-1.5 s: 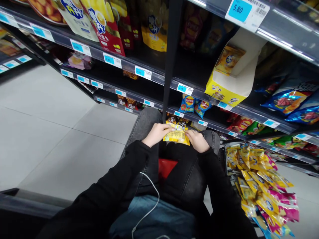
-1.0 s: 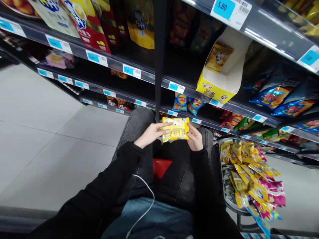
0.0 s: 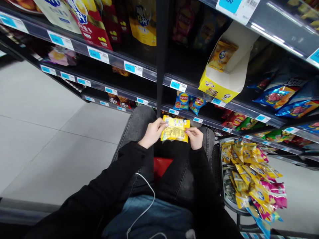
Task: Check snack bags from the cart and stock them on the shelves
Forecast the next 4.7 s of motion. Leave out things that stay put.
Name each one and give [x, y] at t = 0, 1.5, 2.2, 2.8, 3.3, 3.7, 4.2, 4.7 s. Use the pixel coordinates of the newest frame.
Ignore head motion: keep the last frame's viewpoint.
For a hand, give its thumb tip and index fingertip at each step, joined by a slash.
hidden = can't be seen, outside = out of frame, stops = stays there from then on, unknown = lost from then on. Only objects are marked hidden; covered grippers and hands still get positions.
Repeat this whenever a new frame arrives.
small yellow snack bag: [175, 129] [174, 130] [174, 131] [180, 127] [176, 127] [178, 126] [182, 131] [178, 124]
left hand: [167, 124]/[164, 127] [172, 126]/[170, 127] [170, 124]/[172, 125] [170, 127]/[172, 123] [170, 128]/[165, 111] [170, 126]/[166, 122] [173, 137]/[172, 138] [171, 130]/[169, 135]
right hand: [185, 130]/[187, 130] [183, 129]/[184, 132] [183, 132]/[184, 130] [194, 130]/[190, 131] [187, 131]/[190, 126] [189, 128]/[190, 130] [196, 126]/[194, 127] [190, 120]/[188, 123]

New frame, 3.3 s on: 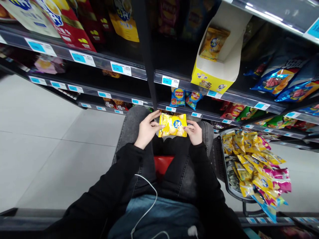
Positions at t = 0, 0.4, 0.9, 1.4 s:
small yellow snack bag: [172, 125] [174, 124] [178, 128] [172, 122]
left hand: [165, 126]/[159, 110] [166, 125]/[161, 121] [170, 135]/[169, 137] [166, 129]/[164, 134]
right hand: [183, 127]/[187, 122] [186, 124]/[187, 126] [191, 122]/[190, 123] [183, 116]/[182, 120]

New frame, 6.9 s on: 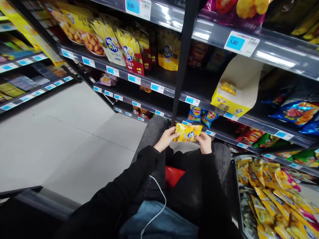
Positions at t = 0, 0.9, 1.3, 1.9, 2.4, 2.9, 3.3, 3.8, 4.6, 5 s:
left hand: [181, 133]/[181, 124] [180, 131]/[181, 125] [179, 134]/[181, 132] [178, 133]/[179, 133] [182, 135]/[181, 123] [179, 131]/[179, 133] [177, 129]/[175, 134] [183, 135]/[182, 133] [182, 134]/[181, 134] [182, 131]/[178, 133]
right hand: [195, 136]/[196, 134] [194, 137]/[195, 133] [193, 136]/[195, 134] [196, 136]/[196, 135] [196, 138]/[200, 127] [195, 135]/[195, 135] [194, 134]/[195, 137] [195, 135]/[198, 139] [191, 135]/[194, 141] [191, 134]/[190, 137]

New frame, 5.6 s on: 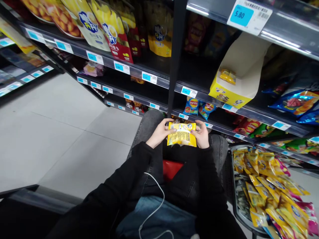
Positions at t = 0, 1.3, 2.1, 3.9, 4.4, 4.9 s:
small yellow snack bag: [181, 134] [184, 130] [183, 128] [230, 74] stops
small yellow snack bag: hidden hidden hidden outside [310, 217] [300, 214]
left hand: [177, 131]/[173, 121] [179, 128]/[175, 126] [179, 131]/[174, 128] [184, 143]/[182, 140] stops
right hand: [190, 131]/[195, 122] [195, 129]/[198, 128] [195, 127]/[196, 128] unknown

